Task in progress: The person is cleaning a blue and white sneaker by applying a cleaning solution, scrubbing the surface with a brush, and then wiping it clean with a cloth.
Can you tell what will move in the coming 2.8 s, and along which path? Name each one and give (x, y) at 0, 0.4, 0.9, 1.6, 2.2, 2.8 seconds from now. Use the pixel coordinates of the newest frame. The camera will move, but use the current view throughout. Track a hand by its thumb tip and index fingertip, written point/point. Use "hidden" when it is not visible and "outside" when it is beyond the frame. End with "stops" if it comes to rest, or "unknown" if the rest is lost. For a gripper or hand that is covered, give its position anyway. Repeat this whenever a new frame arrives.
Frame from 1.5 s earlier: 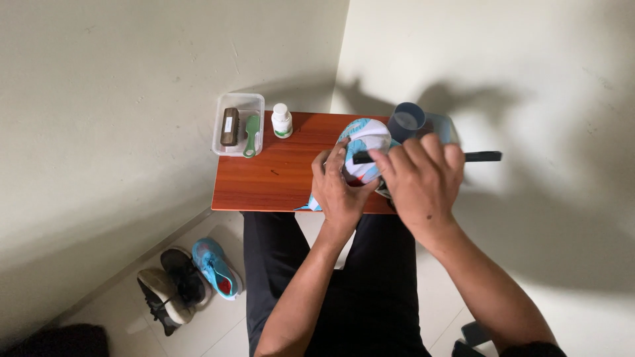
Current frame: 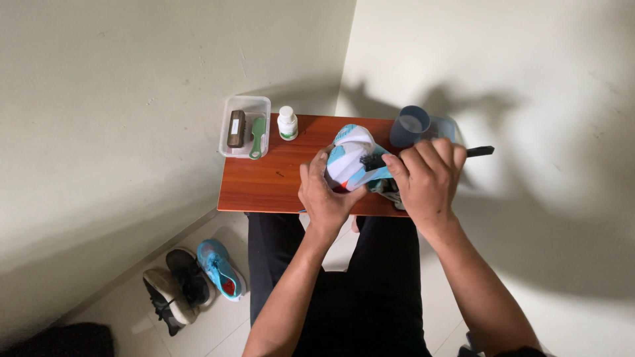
blue and white sneaker: (354, 159) (355, 159) (353, 179) (341, 203) (334, 220) (319, 224)
long black cleaning brush: (427, 157) (430, 154) (411, 167) (394, 172) (373, 196) (363, 203)
left hand: (361, 179)/(326, 155) (361, 180)/(327, 156) (359, 200)/(325, 159) (343, 223)/(325, 181) (341, 245)/(316, 201) (325, 250)/(290, 211)
right hand: (383, 156)/(406, 168) (380, 157)/(405, 169) (377, 175)/(398, 184) (375, 171)/(390, 186) (351, 197)/(368, 217) (345, 193)/(361, 213)

